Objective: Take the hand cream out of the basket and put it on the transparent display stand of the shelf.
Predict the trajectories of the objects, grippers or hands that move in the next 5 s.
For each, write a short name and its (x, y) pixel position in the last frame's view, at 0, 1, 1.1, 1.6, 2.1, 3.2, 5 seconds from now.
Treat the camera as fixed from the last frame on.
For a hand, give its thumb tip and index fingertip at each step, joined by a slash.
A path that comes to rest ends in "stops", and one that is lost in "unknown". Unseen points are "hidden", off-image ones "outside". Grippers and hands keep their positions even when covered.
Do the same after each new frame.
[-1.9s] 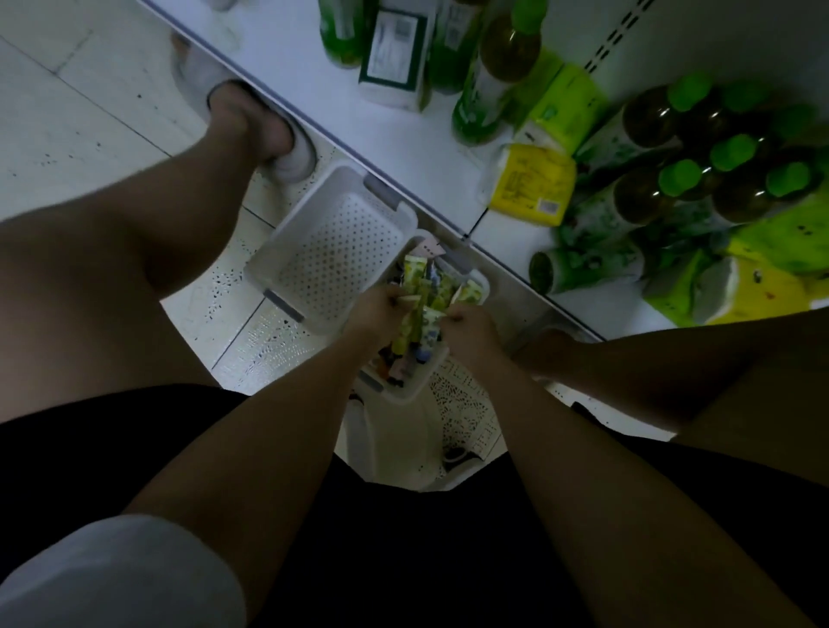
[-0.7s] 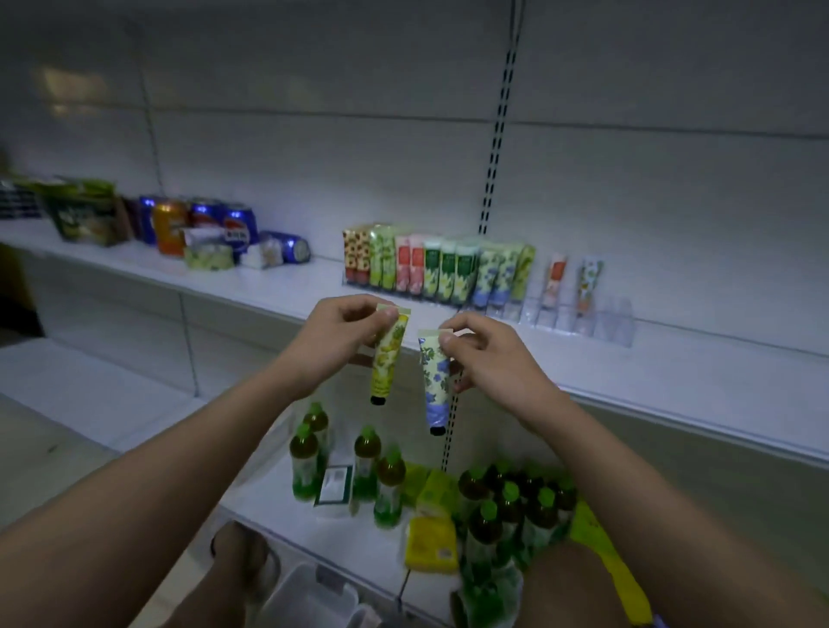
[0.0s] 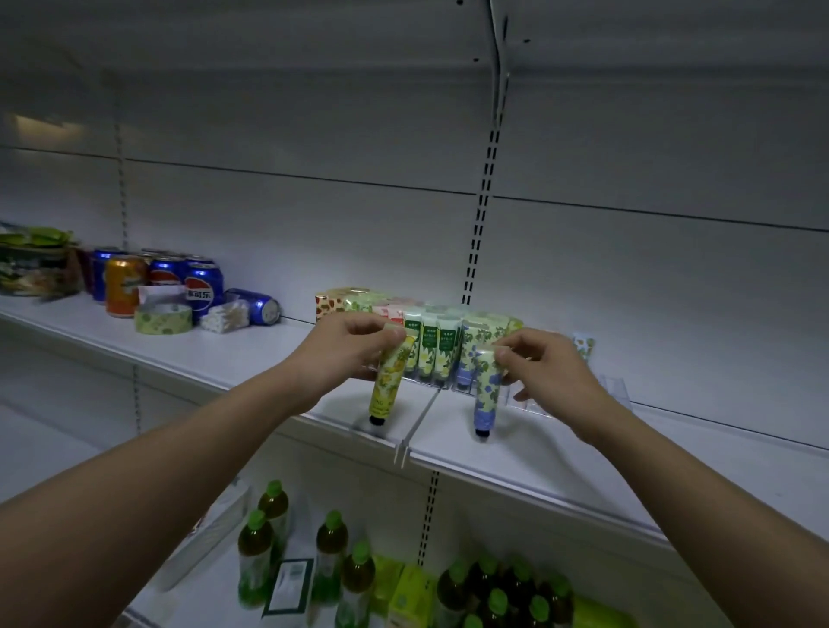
yellow hand cream tube: (390, 379) (429, 362) (435, 357) (506, 329) (525, 323) (533, 355) (533, 355)
blue floral hand cream tube: (487, 391) (488, 362) stops
left hand: (401, 329)/(411, 334) (436, 319)/(442, 327) (441, 313)/(448, 317) (506, 292)/(508, 291) (534, 296)/(537, 294) (533, 322)/(532, 305) outside
right hand: (501, 349)/(494, 353) (503, 328)/(500, 326) (513, 326)/(515, 324) (493, 429)/(480, 412) (492, 435)/(478, 406) (493, 428)/(484, 408) outside

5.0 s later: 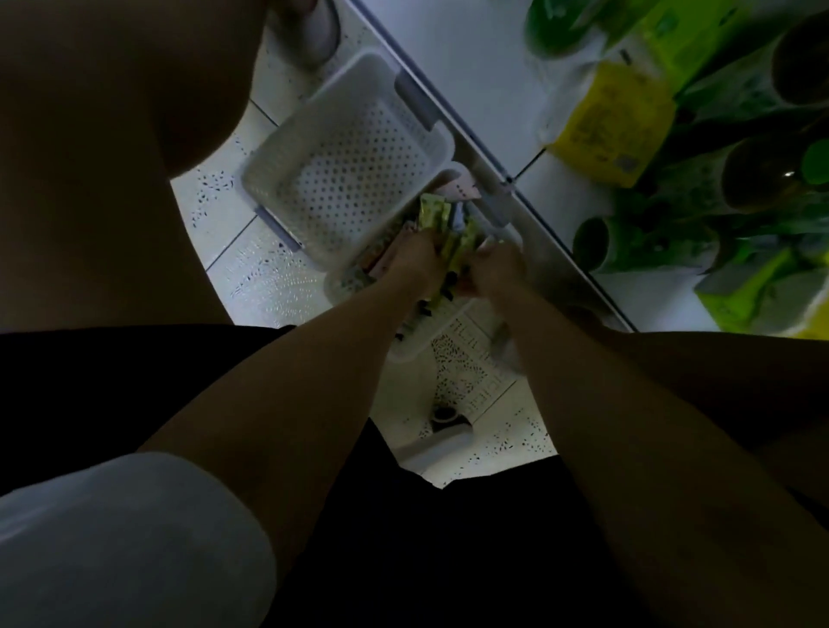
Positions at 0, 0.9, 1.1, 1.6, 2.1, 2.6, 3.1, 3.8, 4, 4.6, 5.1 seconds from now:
yellow hand cream tube: (434, 220) (443, 206) (472, 141) hidden hidden hidden hidden hidden hidden hidden hidden
yellow hand cream tube: (462, 249) (495, 224) (562, 182) hidden hidden hidden hidden hidden hidden hidden hidden
left hand: (441, 251)/(437, 243) (459, 187)/(457, 188) (492, 88)/(502, 109) unknown
right hand: (467, 250)/(467, 259) (457, 251)/(462, 227) (503, 200)/(533, 172) unknown

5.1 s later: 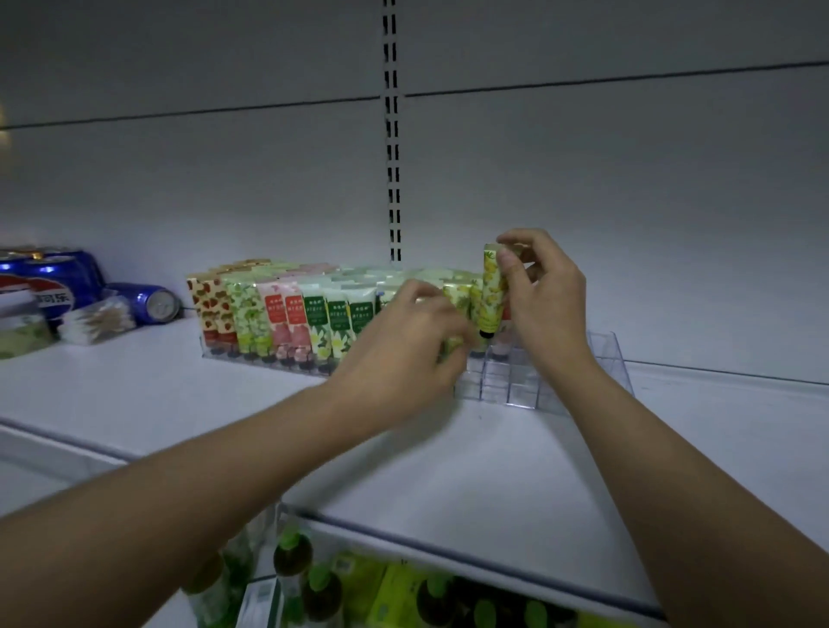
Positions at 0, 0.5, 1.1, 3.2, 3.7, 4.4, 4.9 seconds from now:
yellow hand cream tube: (492, 290) (488, 296) (480, 319) hidden hidden hidden (469, 326)
yellow hand cream tube: hidden hidden hidden outside outside outside (228, 479)
yellow hand cream tube: hidden hidden hidden outside outside outside (363, 549)
left hand: (465, 341)/(481, 340) (454, 432)/(459, 401) (451, 430)/(452, 400) outside outside outside (246, 395)/(241, 404)
right hand: (504, 249)/(496, 240) (497, 256)/(486, 249) (482, 287)/(466, 278) outside outside outside (356, 478)/(338, 500)

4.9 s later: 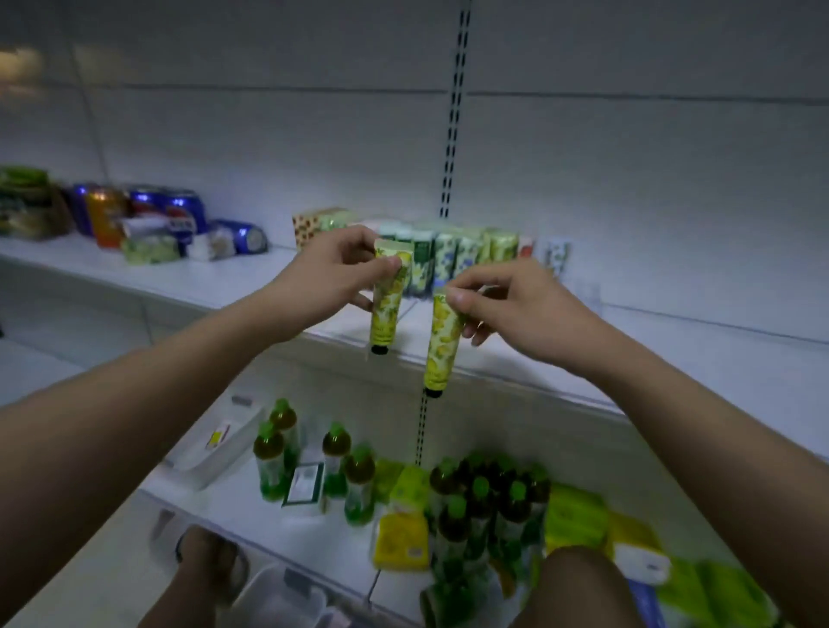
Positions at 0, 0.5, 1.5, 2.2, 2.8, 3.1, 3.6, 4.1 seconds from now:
yellow hand cream tube: (387, 297) (443, 238) (469, 279) (482, 234) (476, 268) stops
yellow hand cream tube: (443, 343) (512, 254) (498, 275) stops
left hand: (396, 260)/(391, 265) (455, 200)/(460, 192) (479, 245)/(482, 235) (490, 197)/(494, 194) (483, 230)/(489, 229) (478, 236)/(493, 225) (460, 280)/(462, 270) (297, 482)/(296, 489)
right hand: (451, 296)/(442, 305) (521, 210)/(520, 214) (505, 239)/(501, 242) (480, 325)/(476, 312) (479, 336)/(474, 316) (480, 335)/(475, 316) (482, 334)/(484, 326) (349, 473)/(351, 489)

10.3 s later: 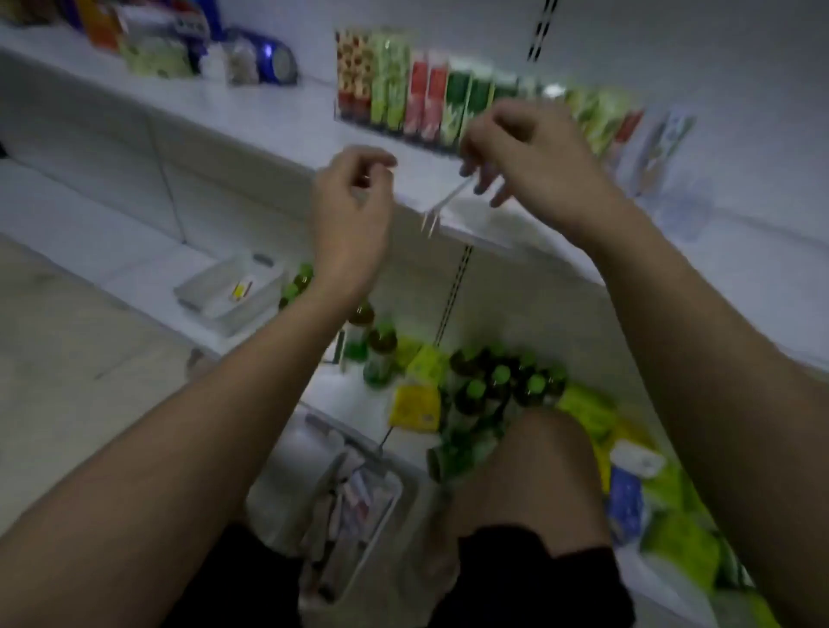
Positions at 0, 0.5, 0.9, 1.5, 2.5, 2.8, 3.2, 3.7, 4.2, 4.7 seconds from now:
peach pink hand cream tube: hidden hidden hidden (335, 518) (330, 455) (344, 353) (461, 165) (668, 36) (664, 72) (660, 72)
peach pink hand cream tube: hidden hidden (350, 504) (352, 544) (366, 480) (386, 406) (547, 251) (735, 92) (668, 111) (645, 143)
left hand: (378, 168)/(399, 165) (305, 488)/(308, 503) unknown
right hand: (476, 125)/(463, 153) (353, 474)/(353, 488) (351, 505)/(352, 511) (347, 520)/(347, 518) (357, 470)/(364, 479) (385, 402)/(396, 392) (541, 217)/(549, 223) (752, 50)/(748, 53) (684, 73)/(677, 71) (679, 85)/(675, 76)

